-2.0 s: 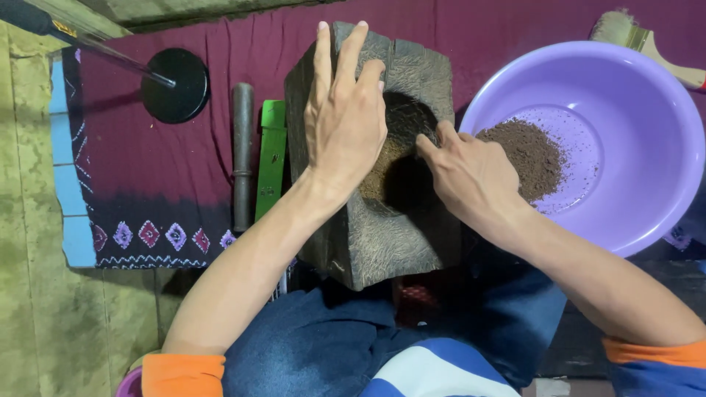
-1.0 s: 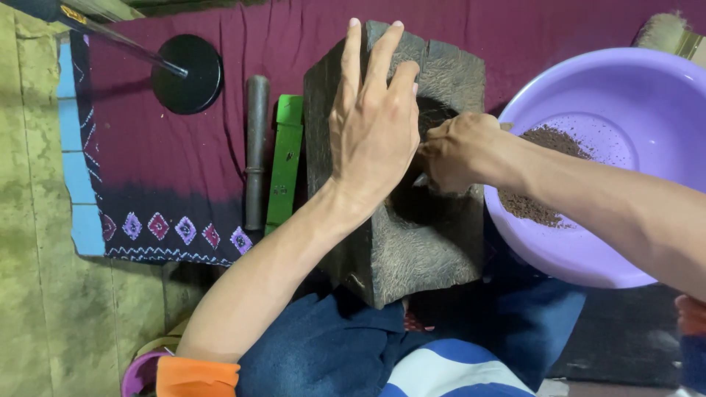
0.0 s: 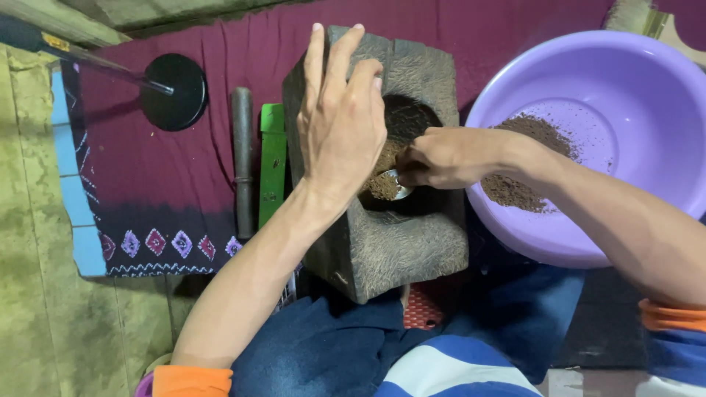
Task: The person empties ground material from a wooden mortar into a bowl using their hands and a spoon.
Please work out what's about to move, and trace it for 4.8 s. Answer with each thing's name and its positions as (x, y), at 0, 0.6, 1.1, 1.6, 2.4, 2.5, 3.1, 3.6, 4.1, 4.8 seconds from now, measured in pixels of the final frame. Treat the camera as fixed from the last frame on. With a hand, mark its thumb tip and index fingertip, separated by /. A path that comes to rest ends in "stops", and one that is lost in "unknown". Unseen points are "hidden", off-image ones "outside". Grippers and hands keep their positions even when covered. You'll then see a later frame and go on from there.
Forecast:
metal spoon: (402, 180) (571, 155) (420, 144) (405, 180) (407, 172) (408, 171) (410, 165) (403, 181) (390, 180) (571, 155)
wooden block mortar: (382, 163) (395, 171) (396, 168) (387, 162) (383, 163) (383, 165) (373, 163) (375, 162) (382, 163) (394, 166)
left hand: (374, 80)/(376, 77) (375, 86)/(363, 48) (349, 73)/(325, 25) (349, 71)/(322, 23) (351, 73)/(321, 24) (351, 74)/(321, 26) (350, 79)/(317, 30) (352, 75)/(318, 27) (352, 73)/(320, 25) (354, 73)/(324, 23)
right hand: (401, 182)/(421, 180) (595, 162)/(591, 161) (439, 148)/(433, 137) (438, 176)/(401, 166) (425, 136)/(418, 126) (415, 120)/(418, 120) (418, 138)/(432, 148) (415, 180)/(403, 164) (385, 184)/(411, 183) (591, 165)/(591, 153)

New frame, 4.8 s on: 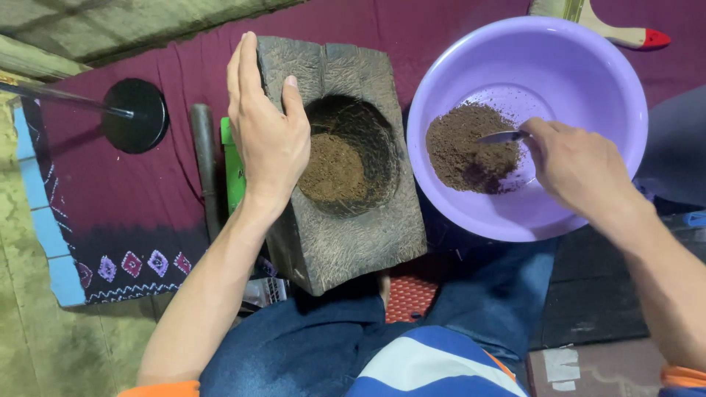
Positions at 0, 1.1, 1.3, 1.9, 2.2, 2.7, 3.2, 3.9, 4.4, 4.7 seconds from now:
metal spoon: (510, 136) (362, 160) (394, 172) (368, 147) (378, 159) (371, 144) (382, 151) (365, 149) hidden hidden
wooden block mortar: (336, 163) (323, 161) (322, 162) stops
right hand: (527, 143)/(527, 133) (379, 146)/(360, 128) (389, 164)/(380, 154) (350, 140)/(332, 121) (369, 153)/(353, 144) (359, 136)/(342, 120) (377, 145)/(365, 140) (372, 147)/(363, 140) (371, 140)/(358, 131) (376, 151)/(369, 149)

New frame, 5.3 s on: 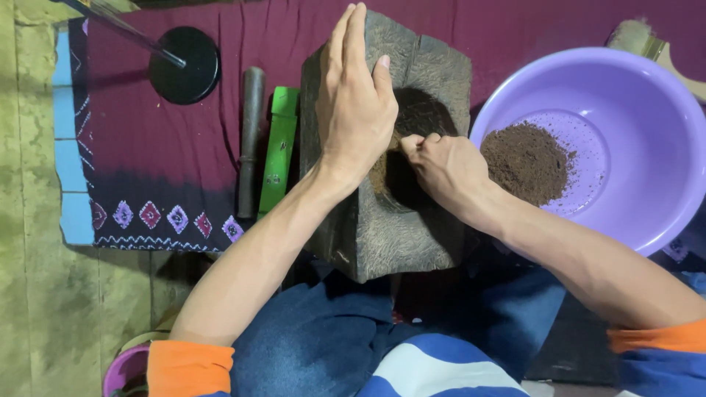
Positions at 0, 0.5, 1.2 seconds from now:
right hand: (426, 151)/(422, 144) (434, 154)/(432, 158) (431, 154)/(432, 156)

